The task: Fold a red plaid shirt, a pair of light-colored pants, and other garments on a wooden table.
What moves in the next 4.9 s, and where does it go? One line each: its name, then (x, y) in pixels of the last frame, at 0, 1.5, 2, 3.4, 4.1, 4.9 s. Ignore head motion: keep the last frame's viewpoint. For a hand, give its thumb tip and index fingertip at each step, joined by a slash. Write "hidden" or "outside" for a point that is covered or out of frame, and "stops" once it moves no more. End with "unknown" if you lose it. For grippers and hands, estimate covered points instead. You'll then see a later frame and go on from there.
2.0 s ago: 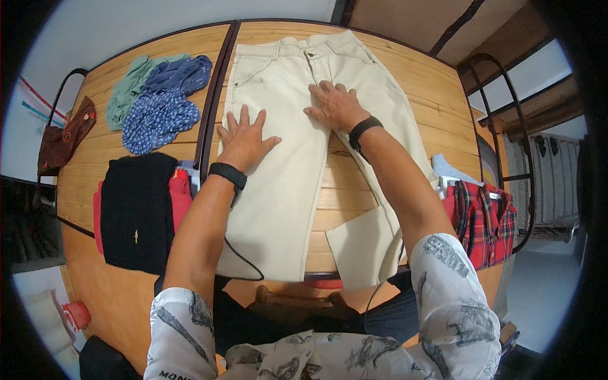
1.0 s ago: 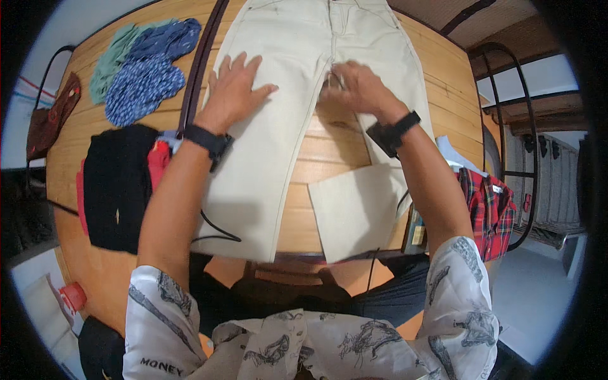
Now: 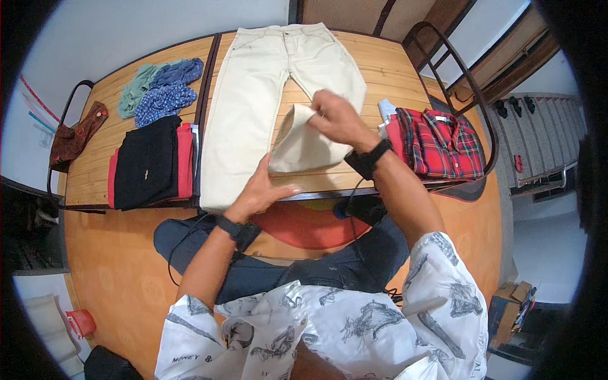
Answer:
cream-colored pants: (274, 95) (286, 99) (281, 97) (273, 101) stops
left hand: (296, 187)/(278, 155) (354, 189)/(350, 196) (345, 179)/(343, 182) (260, 196)/(238, 170) (252, 194)/(230, 164) (324, 201)/(328, 177)
right hand: (313, 119)/(318, 112) (420, 184)/(424, 181) (408, 200)/(412, 197) (327, 179)/(337, 153) (342, 169)/(351, 152) (361, 171)/(372, 161)

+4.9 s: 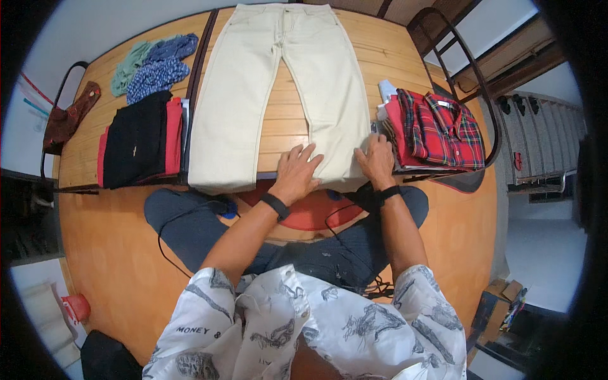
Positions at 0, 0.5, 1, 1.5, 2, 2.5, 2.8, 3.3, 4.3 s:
cream-colored pants: (268, 76) (268, 75) (266, 76) (263, 81) (263, 82) (268, 77) (268, 68) (267, 67) (244, 74)
left hand: (317, 181)/(321, 155) (311, 182)/(316, 155) (329, 153)/(308, 148) (300, 134)/(298, 139) (309, 138)/(300, 140) (287, 165)/(289, 157) (290, 180)/(294, 169) (285, 193)/(289, 192) (217, 213)/(229, 212)
right hand: (356, 150)/(368, 140) (360, 146)/(367, 145) (314, 119)/(317, 121) (308, 125)/(311, 130) (313, 185)/(316, 175) (305, 133)/(310, 138) (328, 45)/(335, 53) (332, 28)/(344, 35) outside

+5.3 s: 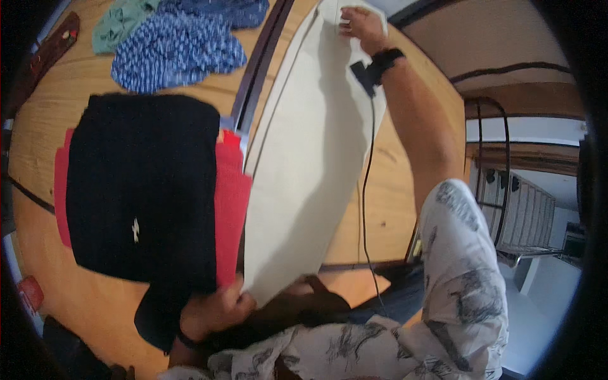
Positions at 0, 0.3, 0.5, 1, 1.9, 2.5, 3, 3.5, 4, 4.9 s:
cream-colored pants: (309, 142) (312, 158) (316, 170) (316, 174) (298, 170) (312, 158) (320, 132) (319, 121) (325, 122) (312, 119)
left hand: (248, 299)/(244, 287) (250, 285)/(240, 279) (263, 289)/(255, 278) (281, 308)/(294, 295) (236, 255)/(237, 245) (238, 251)/(225, 238) (312, 248)/(311, 222) (308, 221)/(306, 188) (308, 225)/(307, 191) (303, 220)/(297, 188)
right hand: (346, 11)/(342, 12) (358, 51)/(354, 51) (328, 81)/(333, 86) (288, 79)/(297, 77) (331, 210)/(335, 210) (317, 225)/(321, 228) (358, 132)/(354, 141) (368, 102)/(361, 104) (390, 79)/(380, 76) (374, 106)/(387, 93)

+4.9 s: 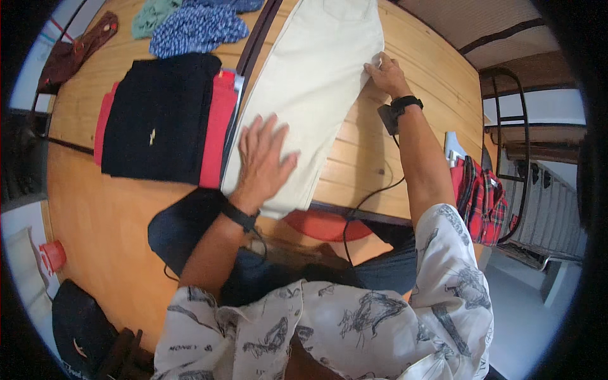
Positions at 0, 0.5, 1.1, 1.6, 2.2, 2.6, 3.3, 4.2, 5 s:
cream-colored pants: (312, 85) (296, 113) (292, 130) (296, 127) (294, 118) (297, 112) (308, 83) (306, 117) (336, 130)
left hand: (293, 159)/(286, 129) (263, 165)/(251, 135) (243, 181)/(250, 175) (245, 190)/(259, 181) (236, 181)/(243, 171) (232, 174)/(236, 166) (237, 178)/(220, 174) (252, 185)/(257, 174) (267, 229)/(254, 201)
right hand: (365, 68)/(379, 58) (310, 174)/(318, 154) (288, 219)/(287, 197) (282, 209)/(273, 199) (282, 226)/(279, 215) (293, 226)/(295, 229) (296, 214)/(304, 202) (301, 218)/(287, 204) (330, 237)/(324, 232)

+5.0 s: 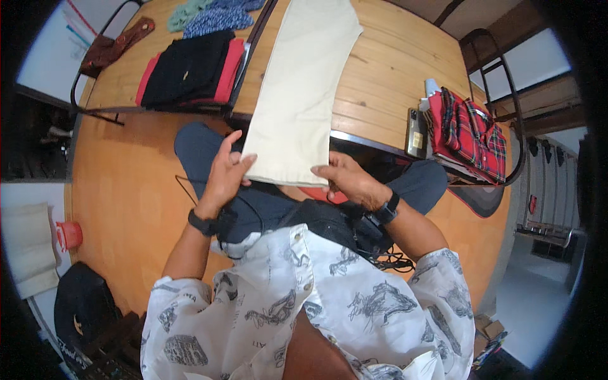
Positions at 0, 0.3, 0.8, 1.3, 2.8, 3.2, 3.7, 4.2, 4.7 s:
cream-colored pants: (304, 71) (314, 72) (332, 71) (333, 84) (323, 75) stops
left hand: (254, 157)/(246, 139) (279, 186)/(282, 168) (299, 173)/(310, 157) (309, 208)/(320, 195) (319, 122)/(312, 91) (324, 160)/(325, 114) (316, 158)/(332, 131) (327, 122)/(325, 94) (323, 145)/(329, 104)
right hand: (314, 169)/(310, 169) (343, 171)/(344, 151) (384, 171)/(376, 172) (420, 216)/(396, 195) (334, 94)/(345, 88) (337, 120)/(342, 117) (337, 123)/(341, 118) (338, 121)/(341, 118) (361, 42)/(366, 42)

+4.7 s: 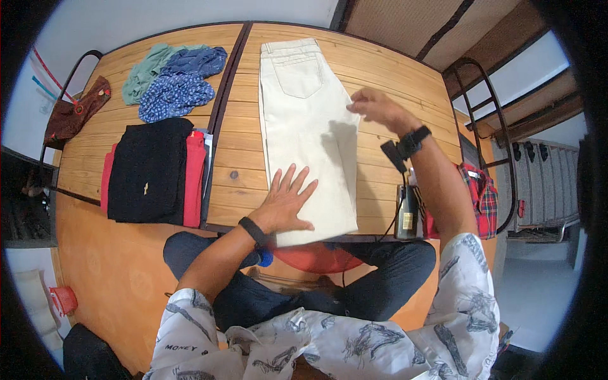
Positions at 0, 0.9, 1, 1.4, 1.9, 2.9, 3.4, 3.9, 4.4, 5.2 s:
cream-colored pants: (309, 141) (314, 143) (310, 139) (302, 126) (310, 177) (312, 170) (304, 166) (306, 168) (307, 169) (313, 167)
left hand: (312, 225)/(315, 180) (309, 231)/(318, 198) (310, 230)/(318, 197) (292, 165)/(295, 157) (261, 159)/(290, 160) (293, 208)/(291, 198) (286, 207)/(282, 200) (287, 208)/(277, 211) (287, 215)/(267, 202) (289, 213)/(271, 198)
right hand: (348, 107)/(352, 103) (311, 54)/(316, 55) (312, 48)/(313, 47) (320, 41)/(302, 22) (356, 174)/(355, 163) (359, 208)/(348, 198) (340, 209)/(351, 200) stops

